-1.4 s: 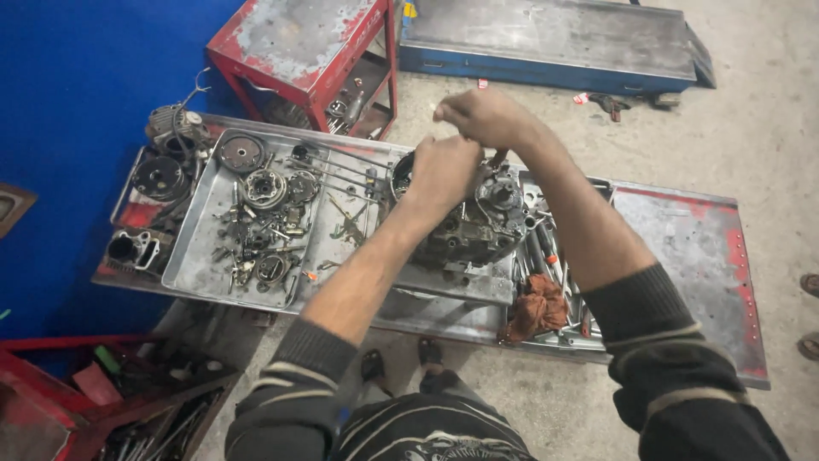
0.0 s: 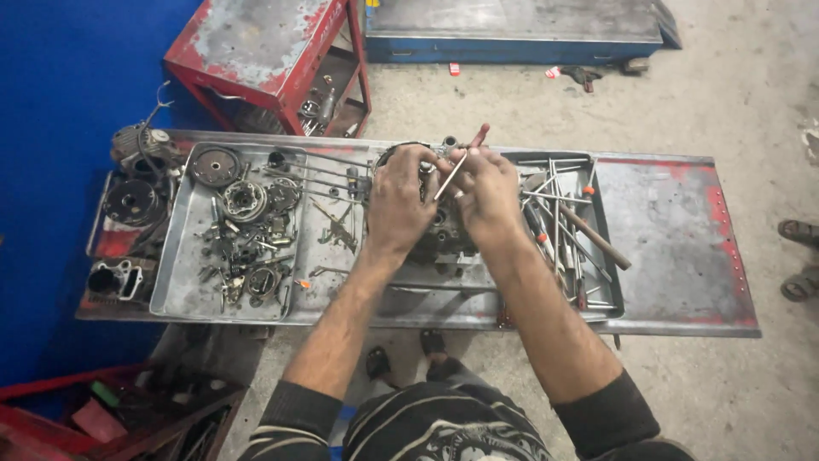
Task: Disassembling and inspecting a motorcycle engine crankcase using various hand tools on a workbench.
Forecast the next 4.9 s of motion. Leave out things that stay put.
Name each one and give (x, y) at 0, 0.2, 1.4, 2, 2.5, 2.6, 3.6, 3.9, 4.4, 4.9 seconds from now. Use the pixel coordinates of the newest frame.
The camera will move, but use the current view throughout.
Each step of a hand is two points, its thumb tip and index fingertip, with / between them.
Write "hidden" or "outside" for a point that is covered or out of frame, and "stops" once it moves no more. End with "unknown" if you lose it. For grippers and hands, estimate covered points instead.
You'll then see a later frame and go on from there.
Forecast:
small red T-handle wrench: (471, 149) (474, 142) (481, 137) (475, 130) (486, 123) (488, 122) (488, 111) (490, 110) (488, 110) (501, 104)
left hand: (432, 176)/(438, 160) (429, 172)/(421, 145) (424, 172)/(443, 150) (450, 150)/(417, 110) (477, 141)/(487, 125) (481, 144)/(490, 128) (493, 138)/(497, 131) (495, 134)/(497, 128) (492, 144)/(488, 130) (485, 140)/(486, 120)
right hand: (470, 148)/(475, 146) (465, 148)/(456, 147) (542, 143)/(521, 131) (473, 140)/(473, 99) (507, 91)/(495, 122) (511, 84)/(491, 125) (499, 112)/(507, 100) (470, 121)/(481, 113) (474, 124)/(484, 116) (481, 122)/(510, 78)

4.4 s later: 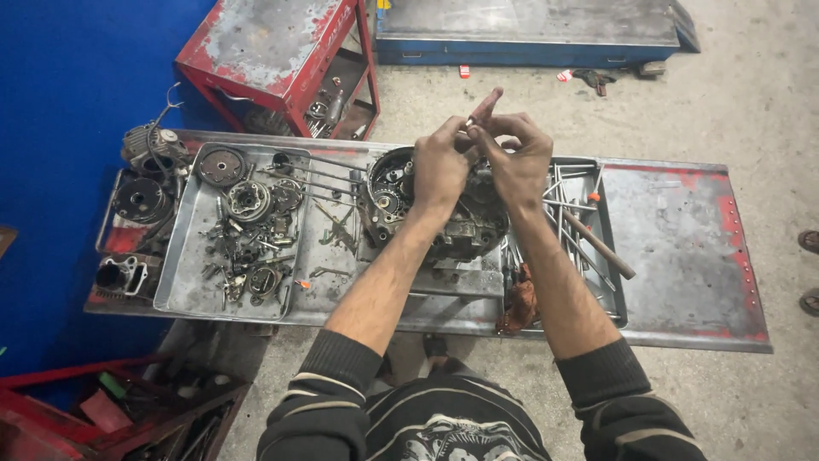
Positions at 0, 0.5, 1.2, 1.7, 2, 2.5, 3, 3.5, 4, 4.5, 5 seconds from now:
small red T-handle wrench: (482, 115) (495, 109) (491, 111) (491, 111) (493, 113) (495, 112) (502, 112) (528, 117) (534, 124) (470, 105) (268, 260)
left hand: (487, 150)/(482, 135) (480, 145)/(480, 125) (486, 144)/(477, 119) (484, 149)/(475, 116) (486, 146)/(480, 124) (495, 149)/(489, 126) (488, 163)/(485, 122) (473, 170)/(471, 156) (483, 161)/(486, 147) (404, 175)/(405, 154) (271, 303)/(270, 296)
right hand: (467, 130)/(477, 121) (473, 128)/(501, 84) (468, 131)/(479, 119) (466, 129)/(474, 122) (469, 134)/(475, 117) (473, 127)/(477, 120) (475, 129)/(477, 121) (509, 118)/(503, 121) (523, 117)/(517, 123) (440, 112)/(437, 116) (262, 278)/(272, 284)

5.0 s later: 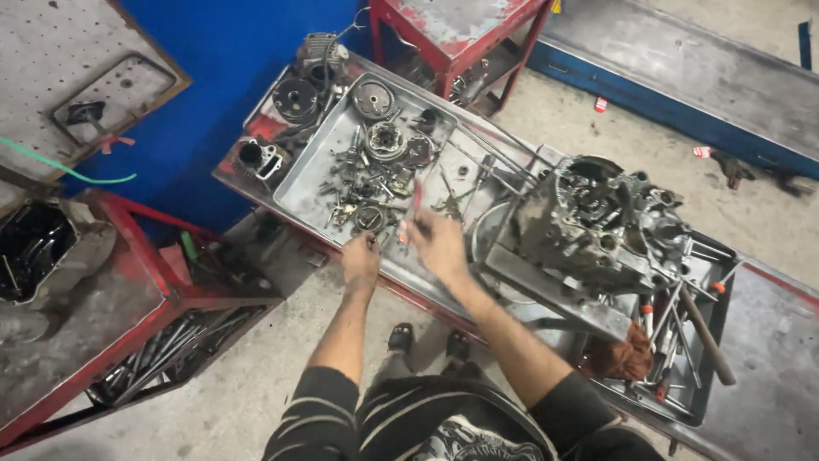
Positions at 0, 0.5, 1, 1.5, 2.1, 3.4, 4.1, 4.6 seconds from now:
small red T-handle wrench: (417, 207) (430, 241) stops
engine crankcase: (604, 228) (604, 228) (604, 228) (600, 228) (602, 227) (613, 244) (606, 234) (616, 226)
left hand: (374, 244)/(373, 237) (398, 239)/(395, 225) (515, 144)/(479, 156) (519, 143)/(504, 160) (489, 136)/(506, 160) (532, 105)/(551, 126) (512, 114)/(527, 124) (479, 145)/(507, 146)
right hand: (406, 221)/(411, 230) (423, 262)/(425, 259) (632, 297)/(635, 298) (697, 267)/(670, 284) (692, 271)/(669, 284) (662, 323)/(652, 282) (675, 314)/(676, 261) (694, 291)/(692, 235)

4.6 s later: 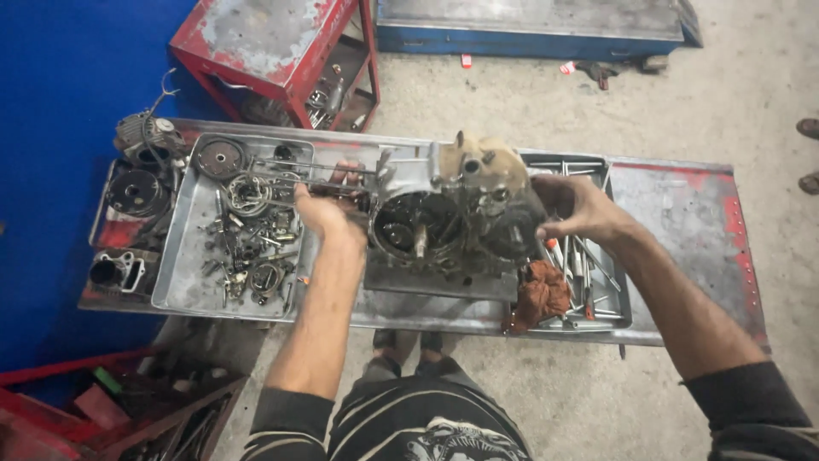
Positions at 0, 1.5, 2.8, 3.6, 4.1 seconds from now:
orange rag: (541, 293) (499, 330) (532, 271) stops
large steel T-handle socket wrench: hidden hidden (664, 356) (481, 364) (453, 402)
left hand: (302, 182)/(333, 170) (520, 295)/(498, 314) (681, 361)/(717, 359) (521, 434)/(519, 356) (483, 198)/(454, 149)
right hand: (529, 245)/(516, 190) (501, 316)/(508, 323) (808, 399)/(797, 377) (660, 442)/(624, 448) (579, 444)/(577, 437)

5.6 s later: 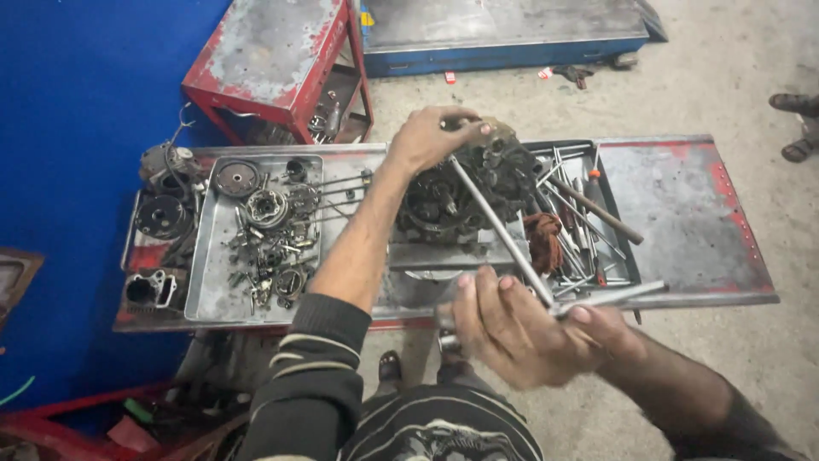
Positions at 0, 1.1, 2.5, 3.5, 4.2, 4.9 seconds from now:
left hand: (487, 125)/(478, 117) (483, 204)/(501, 191) (506, 224)/(518, 211) (520, 229)/(530, 209) (519, 221)/(530, 202) (508, 207)/(504, 180)
right hand: (443, 315)/(467, 275) (593, 260)/(599, 224) (528, 263)/(528, 221) (525, 249)/(524, 210) (524, 242)/(527, 202) (516, 251)/(517, 212)

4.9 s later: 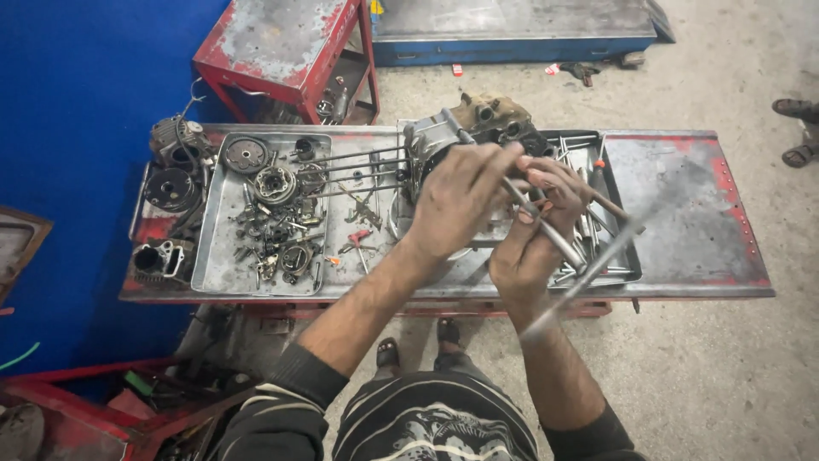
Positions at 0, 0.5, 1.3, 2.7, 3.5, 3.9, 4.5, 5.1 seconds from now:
large steel T-handle socket wrench: (537, 218) (548, 216) (565, 212) (566, 191) (587, 177) (585, 188) (577, 224) (566, 263)
left hand: (518, 178)/(517, 149) (466, 145)/(470, 134) (468, 147)/(473, 132) (478, 147)/(474, 130) (473, 146)/(468, 135) (467, 147)/(470, 136) (469, 152)/(474, 140) (468, 173)/(464, 152)
right hand: (528, 209)/(529, 175) (531, 194)/(532, 180) (546, 189)/(532, 176) (613, 232)/(586, 194) (706, 194)/(599, 215) (641, 229)/(606, 192) (584, 224)/(555, 213) (605, 293)/(589, 289)

